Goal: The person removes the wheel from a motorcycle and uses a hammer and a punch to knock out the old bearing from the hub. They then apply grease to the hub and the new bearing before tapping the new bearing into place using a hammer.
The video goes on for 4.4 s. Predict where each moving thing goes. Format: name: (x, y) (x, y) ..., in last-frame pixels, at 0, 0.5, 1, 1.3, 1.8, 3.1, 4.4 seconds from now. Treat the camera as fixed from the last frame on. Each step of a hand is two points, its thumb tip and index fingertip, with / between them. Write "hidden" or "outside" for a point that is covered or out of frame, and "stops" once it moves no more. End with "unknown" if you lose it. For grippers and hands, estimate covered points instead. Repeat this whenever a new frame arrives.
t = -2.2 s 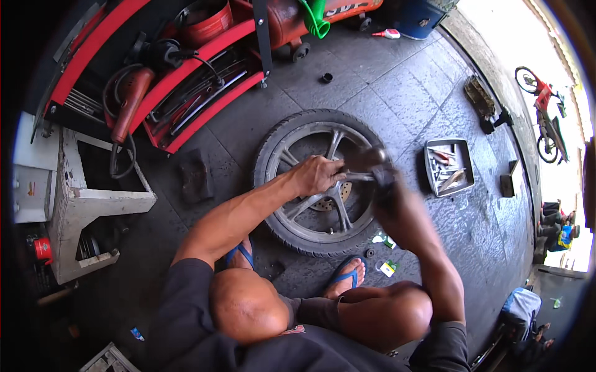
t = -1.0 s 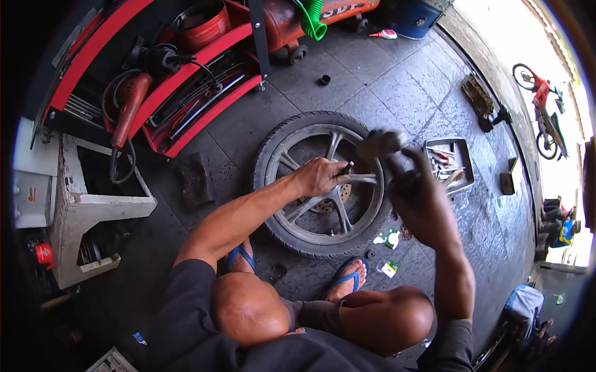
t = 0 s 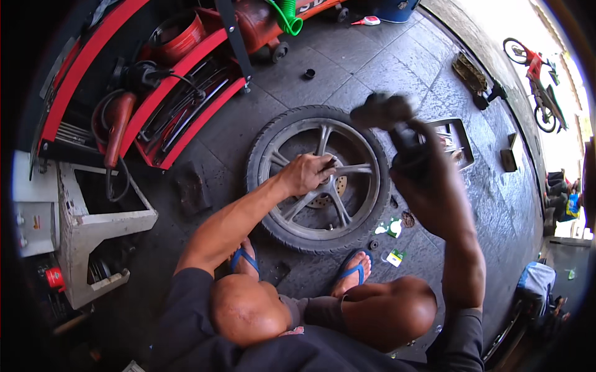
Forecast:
ball-peen hammer: (399, 130) (408, 131) (408, 125) (374, 157) (369, 154) (343, 186) (336, 164)
metal punch rod: (327, 166) (324, 166) (337, 160) (347, 163) (337, 165) (254, 157) (243, 169)
left hand: (337, 165)/(333, 160) (335, 166)/(332, 160) (344, 168)/(339, 162) (350, 164)/(348, 156) (346, 166)/(342, 160) (261, 155)/(260, 162) (261, 171)/(237, 166)
right hand: (399, 170)/(409, 123) (408, 171)/(420, 128) (404, 168)/(419, 118) (387, 181)/(392, 144) (381, 180)/(386, 144) (338, 195)/(340, 189) (346, 178)/(351, 168)

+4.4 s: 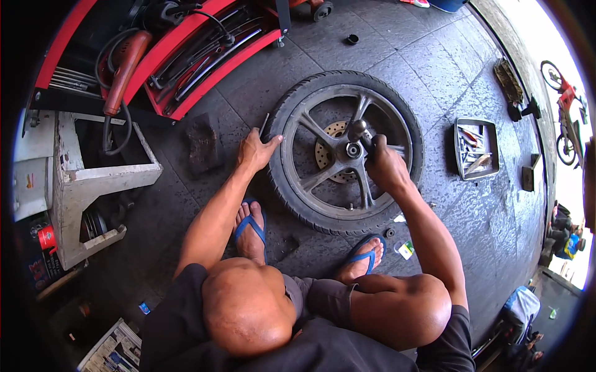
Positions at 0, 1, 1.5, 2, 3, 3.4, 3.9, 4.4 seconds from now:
ball-peen hammer: (366, 140) (371, 132) (378, 150) (377, 143) (393, 161) (400, 205) (356, 149) (269, 115)
metal punch rod: (262, 130) (259, 146) (265, 130) (262, 138) (238, 144) (213, 61) hidden hidden
left hand: (282, 135)/(256, 127) (281, 152)/(249, 140) (284, 132)/(259, 125) (281, 141)/(254, 134) (240, 123)/(241, 126) (228, 60)/(221, 55) (339, 146)/(334, 118) (239, 120)/(267, 119)
right hand: (375, 157)/(382, 147) (380, 149)/(384, 135) (379, 160)/(384, 140) (378, 155)/(386, 138) (385, 177)/(387, 166) (394, 220)/(402, 201) (356, 175)/(356, 135) (280, 143)/(297, 98)

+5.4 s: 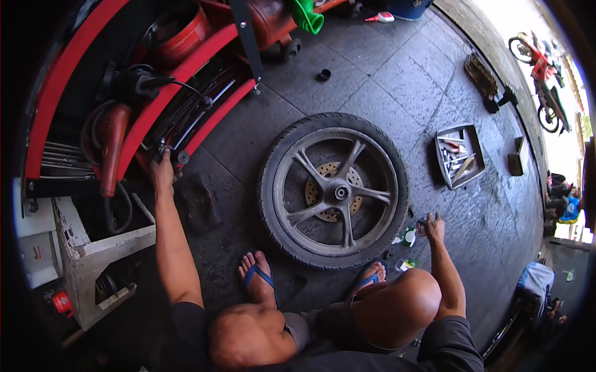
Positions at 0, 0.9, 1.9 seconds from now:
motorcycle wheel with tire: (336, 192) (340, 194) (469, 329)
left hand: (167, 146)/(166, 147) (250, 142)/(250, 148) (488, 344)/(483, 330)
right hand: (428, 209)/(437, 210) (424, 191)/(414, 201) (449, 334)/(429, 333)

